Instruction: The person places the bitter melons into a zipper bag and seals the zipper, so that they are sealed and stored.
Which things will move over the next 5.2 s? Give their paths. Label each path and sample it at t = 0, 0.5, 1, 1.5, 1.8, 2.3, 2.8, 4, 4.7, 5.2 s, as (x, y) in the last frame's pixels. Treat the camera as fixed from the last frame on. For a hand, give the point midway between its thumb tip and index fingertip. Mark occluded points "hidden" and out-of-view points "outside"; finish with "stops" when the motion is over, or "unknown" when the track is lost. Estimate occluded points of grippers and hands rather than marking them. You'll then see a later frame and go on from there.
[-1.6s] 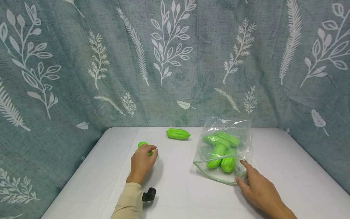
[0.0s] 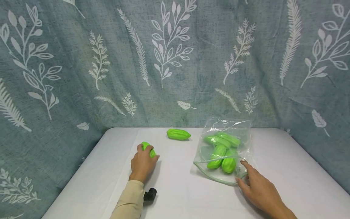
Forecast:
green bitter melon: (148, 150) (148, 151) (150, 154) (155, 155) (157, 157) (162, 157) (165, 157) (177, 162) (182, 163) (184, 162)
left hand: (160, 150) (158, 152) (157, 154) (160, 154) (161, 155) (166, 155) (168, 155) (178, 159) (182, 160) (184, 161)

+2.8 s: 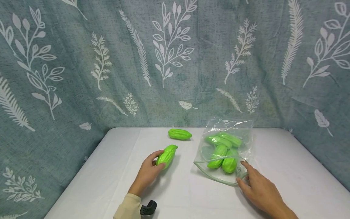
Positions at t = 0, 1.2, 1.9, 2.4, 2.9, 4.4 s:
green bitter melon: (166, 157) (178, 162) (183, 163) (185, 162) (192, 166) (201, 175)
left hand: (169, 155) (179, 159) (183, 160) (185, 160) (191, 165) (200, 174)

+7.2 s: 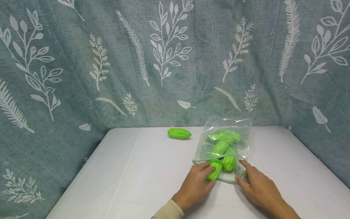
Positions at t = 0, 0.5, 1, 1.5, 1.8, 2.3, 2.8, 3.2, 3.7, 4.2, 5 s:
green bitter melon: (214, 170) (215, 169) (216, 167) (216, 165) (216, 165) (215, 165) (214, 165) (214, 166) (213, 164) (213, 160) (213, 158)
left hand: (217, 171) (218, 171) (218, 170) (217, 169) (217, 170) (217, 175) (219, 181) (220, 185) (222, 183) (221, 180) (222, 177)

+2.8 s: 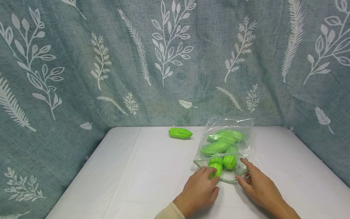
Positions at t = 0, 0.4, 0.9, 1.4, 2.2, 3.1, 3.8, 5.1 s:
green bitter melon: (215, 165) (215, 166) (215, 164) (215, 161) stops
left hand: (220, 181) (221, 185) (223, 183) (223, 181) (223, 177) (209, 168) (193, 155) (186, 144)

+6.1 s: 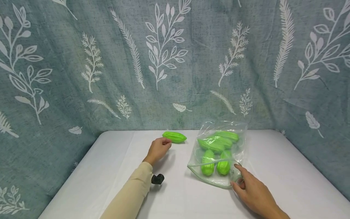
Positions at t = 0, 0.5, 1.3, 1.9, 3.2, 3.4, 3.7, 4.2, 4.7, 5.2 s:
green bitter melon: (174, 137) (174, 137) (175, 138) (174, 138) (175, 139) (174, 139) (173, 138) (171, 141) (170, 142) (171, 145)
left hand: (175, 141) (172, 134) (172, 133) (173, 132) (174, 135) (173, 136) (171, 136) (171, 137) (171, 139) (173, 142)

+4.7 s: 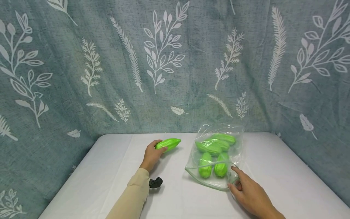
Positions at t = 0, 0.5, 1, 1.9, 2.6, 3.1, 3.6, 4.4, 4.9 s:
green bitter melon: (168, 145) (169, 147) (172, 149) (174, 155) (179, 159) (181, 162) (186, 164) (194, 168) (200, 175)
left hand: (169, 142) (171, 144) (173, 146) (175, 153) (179, 157) (182, 161) (186, 162) (192, 166) (197, 173)

